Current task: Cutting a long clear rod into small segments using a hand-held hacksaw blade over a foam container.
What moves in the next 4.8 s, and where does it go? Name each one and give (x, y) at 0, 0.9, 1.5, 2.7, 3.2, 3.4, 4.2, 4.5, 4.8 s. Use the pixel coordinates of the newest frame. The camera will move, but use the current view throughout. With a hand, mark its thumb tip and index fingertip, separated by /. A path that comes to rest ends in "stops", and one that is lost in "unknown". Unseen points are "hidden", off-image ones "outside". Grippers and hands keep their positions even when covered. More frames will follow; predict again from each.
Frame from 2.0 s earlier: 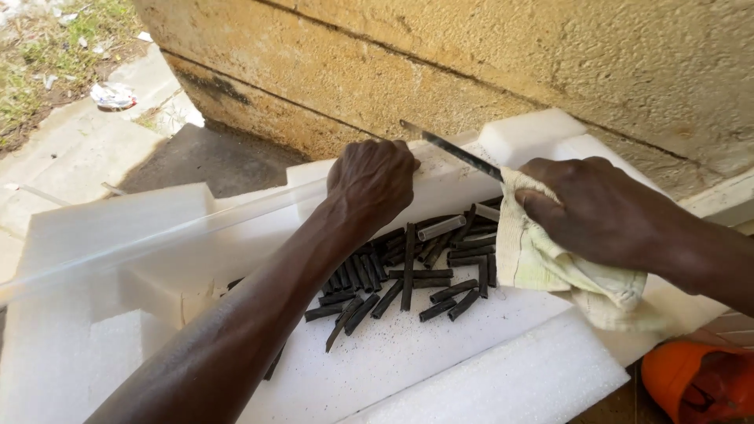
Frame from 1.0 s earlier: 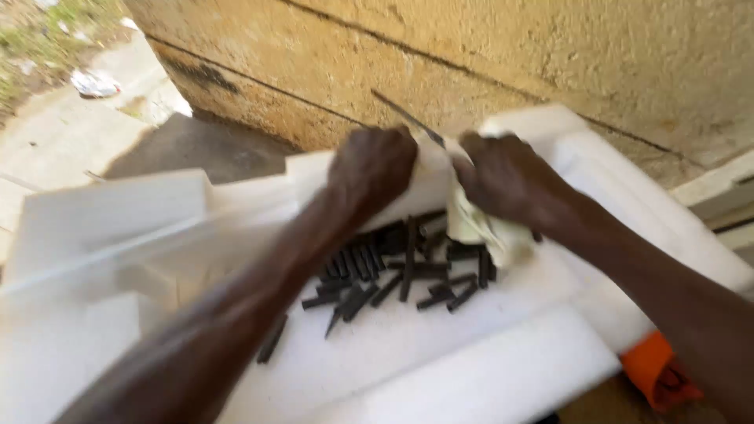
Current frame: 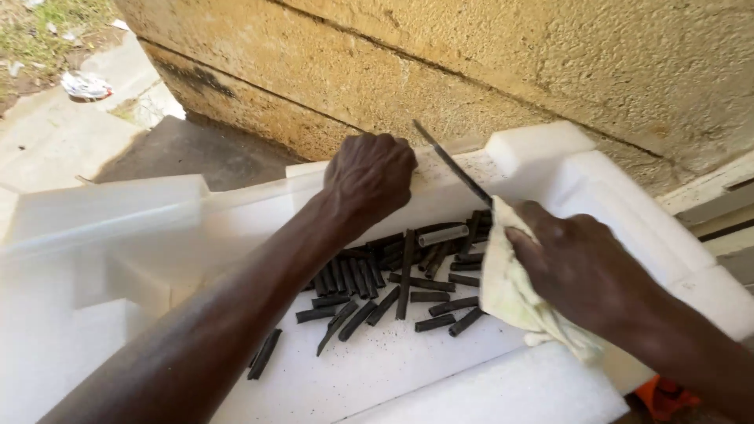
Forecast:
long clear rod: (224, 201) (223, 223) (232, 227) (233, 238) (247, 229) (234, 238) (231, 214) (244, 213) (245, 213)
hacksaw blade: (471, 185) (440, 147) (473, 166) (460, 161) (478, 170) (464, 169) (475, 172) (486, 173) (490, 178)
pale yellow cloth: (522, 289) (489, 242) (532, 261) (510, 254) (538, 270) (517, 272) (512, 278) (539, 280) (549, 286)
left hand: (385, 186)/(383, 182) (402, 167)/(399, 191) (395, 160)/(394, 186) (404, 163)/(399, 191) (404, 159)/(398, 186) (392, 168)/(400, 193) (400, 152)/(408, 174) stops
right hand: (469, 193)/(477, 183) (476, 193)/(488, 178) (505, 201)/(507, 187) (503, 209)/(491, 173) (523, 211)/(509, 179) (503, 214)/(488, 177) (509, 229)/(496, 183) (530, 229)/(515, 182) (533, 234)/(515, 183)

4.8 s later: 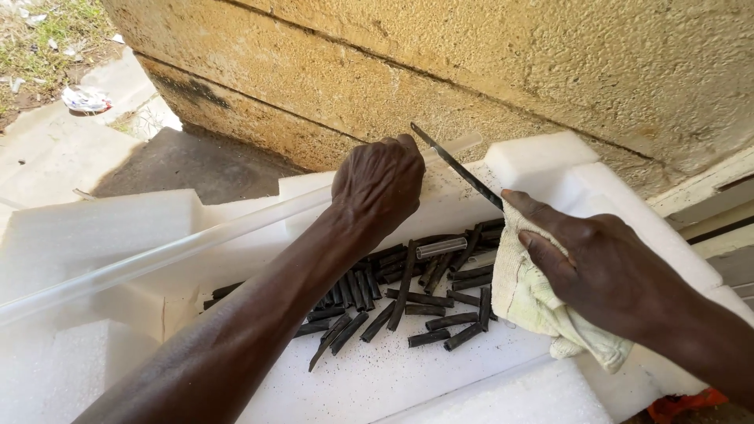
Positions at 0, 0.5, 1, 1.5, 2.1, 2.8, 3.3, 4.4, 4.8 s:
hacksaw blade: (479, 186) (450, 166) (469, 189) (475, 182) (464, 166) (469, 171) (450, 161) (438, 154) (464, 181)
pale yellow cloth: (540, 294) (492, 266) (500, 291) (534, 289) (508, 269) (524, 279) (485, 262) (478, 248) (513, 292)
left hand: (389, 159)/(397, 182) (402, 159)/(400, 182) (385, 154)/(399, 173) (385, 159)/(395, 172) (406, 158)/(401, 184) (387, 159)/(397, 181) (399, 154)/(401, 175) (400, 179)/(395, 179) (393, 159)/(396, 182)
right hand: (522, 242)/(504, 190) (491, 218)/(474, 170) (500, 251)/(490, 198) (523, 237)/(502, 187) (504, 225)/(489, 171) (512, 224)/(488, 174) (482, 214)/(472, 163) (479, 202)/(466, 171) (505, 240)/(486, 189)

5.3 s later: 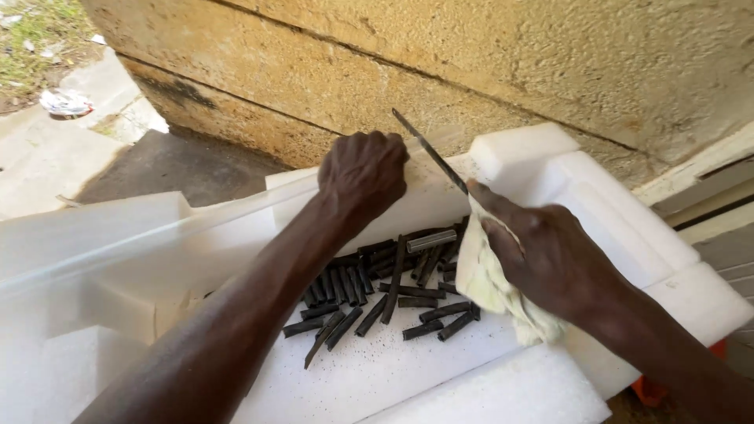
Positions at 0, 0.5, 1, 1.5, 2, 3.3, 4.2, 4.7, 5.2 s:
long clear rod: (224, 214) (231, 228) (225, 230) (226, 227) (220, 249) (230, 222) (233, 218) (228, 218) (229, 228)
hacksaw blade: (451, 174) (440, 159) (452, 173) (479, 198) (450, 165) (458, 157) (473, 182) (445, 152) (439, 153)
pale yellow cloth: (495, 280) (483, 262) (490, 275) (530, 299) (494, 274) (525, 258) (527, 293) (486, 250) (473, 266)
left hand: (387, 159)/(390, 181) (388, 173)/(387, 182) (382, 162)/(389, 185) (380, 162)/(390, 182) (401, 170)/(400, 191) (410, 169)/(404, 191) (401, 171)/(401, 191) (409, 174)/(408, 192) (405, 184)/(406, 193)
right hand: (497, 233)/(475, 182) (478, 206)/(459, 171) (491, 227)/(474, 182) (539, 277)/(532, 223) (510, 241)/(493, 198) (508, 204)/(494, 169) (531, 255)/(504, 197) (485, 212)/(473, 167) (472, 211)/(462, 175)

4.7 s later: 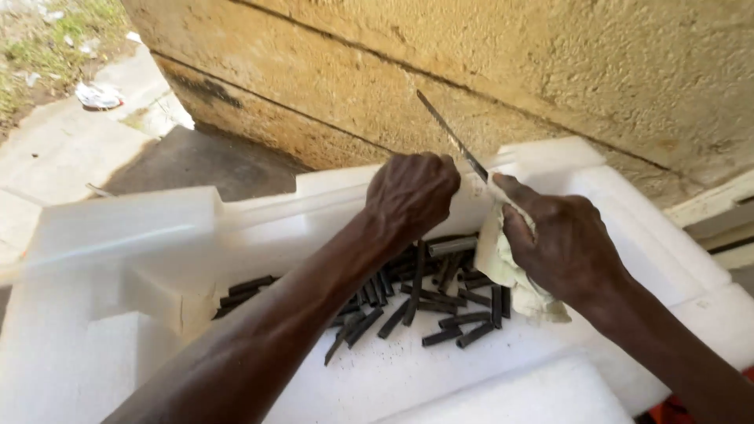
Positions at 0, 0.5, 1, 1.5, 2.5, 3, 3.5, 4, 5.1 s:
long clear rod: (253, 218) (254, 228) (262, 230) (266, 219) (267, 215) (257, 202) (257, 196) (256, 200) (254, 218)
hacksaw blade: (471, 161) (466, 163) (478, 177) (499, 196) (489, 182) (576, 215) (422, 319) (408, 297) (408, 297)
pale yellow cloth: (509, 261) (498, 281) (501, 281) (543, 297) (530, 287) (715, 351) (572, 325) (519, 294) (519, 294)
left hand: (432, 182)/(431, 200) (429, 192)/(429, 200) (437, 180)/(433, 202) (422, 177)/(424, 197) (427, 187)/(434, 187) (424, 167)/(417, 182) (423, 168)/(419, 178) (429, 176)/(430, 169) (423, 168)/(409, 186)
right hand: (511, 223)/(500, 178) (497, 222)/(488, 185) (514, 234)/(498, 194) (536, 256)/(520, 207) (523, 238)/(516, 192) (714, 297)/(680, 253) (523, 297)/(494, 281) (454, 170)/(460, 163) (440, 166)/(460, 176)

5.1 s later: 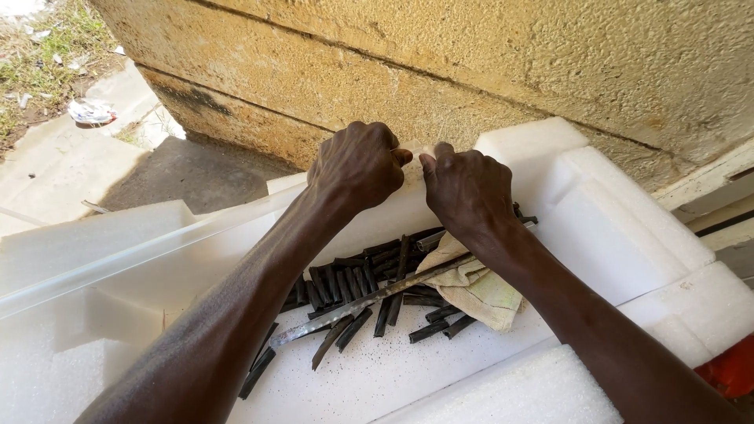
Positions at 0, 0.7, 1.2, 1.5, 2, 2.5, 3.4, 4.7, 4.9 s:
left hand: (403, 161)/(390, 179) (406, 158)/(391, 179) (416, 167)/(399, 190) (411, 164)/(401, 185) (409, 161)/(402, 177) stops
right hand: (420, 157)/(442, 167) (430, 190)/(440, 157) (469, 134)/(466, 142) (460, 126)/(456, 140) (421, 190)/(427, 204) (473, 147)/(475, 160) (421, 190)/(428, 203) (427, 184)/(433, 201) (473, 159)/(473, 173)

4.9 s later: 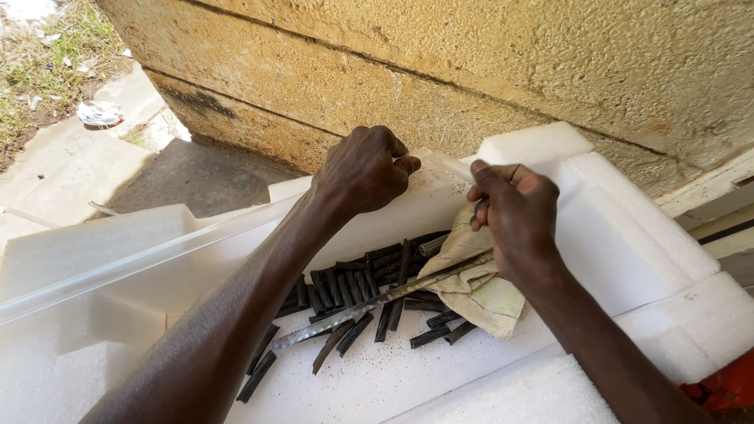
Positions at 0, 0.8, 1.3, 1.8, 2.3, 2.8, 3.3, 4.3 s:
right hand: (475, 162)/(475, 176) (428, 184)/(436, 198) (457, 124)/(463, 139) (423, 179)/(434, 190) (467, 126)/(473, 140) (431, 181)/(438, 197) (471, 128)/(474, 139) (443, 189)/(448, 198)

